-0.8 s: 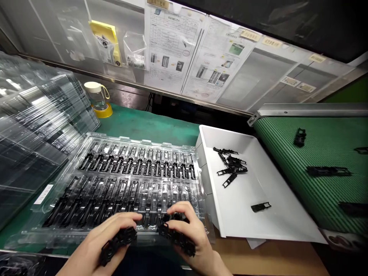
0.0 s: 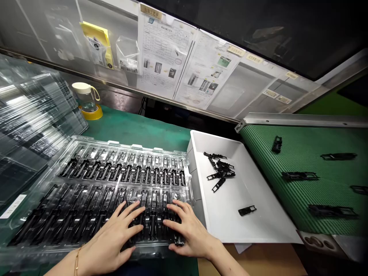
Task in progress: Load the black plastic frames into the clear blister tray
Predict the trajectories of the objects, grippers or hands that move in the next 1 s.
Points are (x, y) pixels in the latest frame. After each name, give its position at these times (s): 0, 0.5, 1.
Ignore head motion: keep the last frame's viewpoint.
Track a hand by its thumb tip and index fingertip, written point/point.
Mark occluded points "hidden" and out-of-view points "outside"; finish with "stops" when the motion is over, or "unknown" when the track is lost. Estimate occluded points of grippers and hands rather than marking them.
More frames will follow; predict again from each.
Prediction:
bunch of black plastic frames: (151, 224) (162, 226) (162, 226)
left hand: (129, 243)/(146, 231) (131, 245)/(148, 229) (139, 235)/(148, 218)
right hand: (175, 249)/(164, 223) (193, 222)/(187, 215) (309, 211)/(326, 213)

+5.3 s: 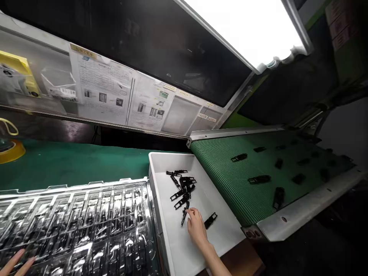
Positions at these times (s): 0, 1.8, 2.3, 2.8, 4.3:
bunch of black plastic frames: (185, 188) (169, 200) outside outside hidden
right hand: (189, 215)/(186, 210) (164, 201)/(164, 198) outside outside outside

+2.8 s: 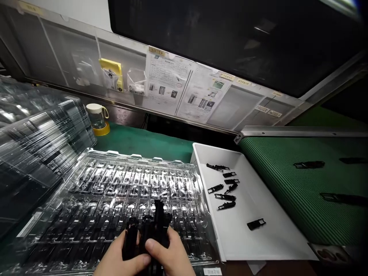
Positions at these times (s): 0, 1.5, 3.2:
bunch of black plastic frames: (147, 234) (148, 259) (188, 210)
left hand: (149, 249)/(145, 230) (146, 247)/(152, 237) (159, 219)/(159, 210)
right hand: (150, 240)/(150, 225) (157, 242)/(150, 242) (204, 208)/(198, 202)

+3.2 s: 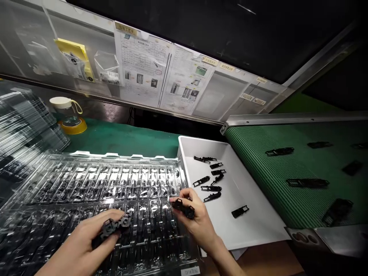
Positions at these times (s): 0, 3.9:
bunch of black plastic frames: (148, 219) (99, 243)
left hand: (119, 229)/(125, 216) (97, 233)/(110, 224)
right hand: (176, 209)/(170, 203) outside/(125, 222)

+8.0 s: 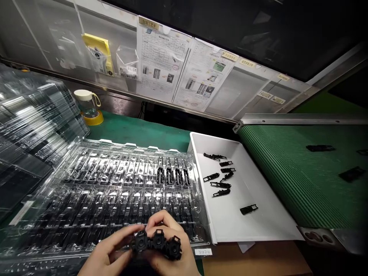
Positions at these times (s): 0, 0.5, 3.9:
bunch of black plastic frames: (156, 244) (126, 227) (143, 176)
right hand: (144, 253)/(140, 243) (130, 237)/(135, 214) (222, 177)/(224, 178)

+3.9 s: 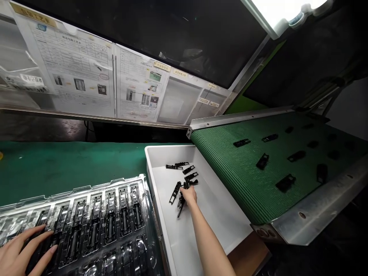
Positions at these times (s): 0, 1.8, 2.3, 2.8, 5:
right hand: (184, 189)/(187, 189) outside outside unknown

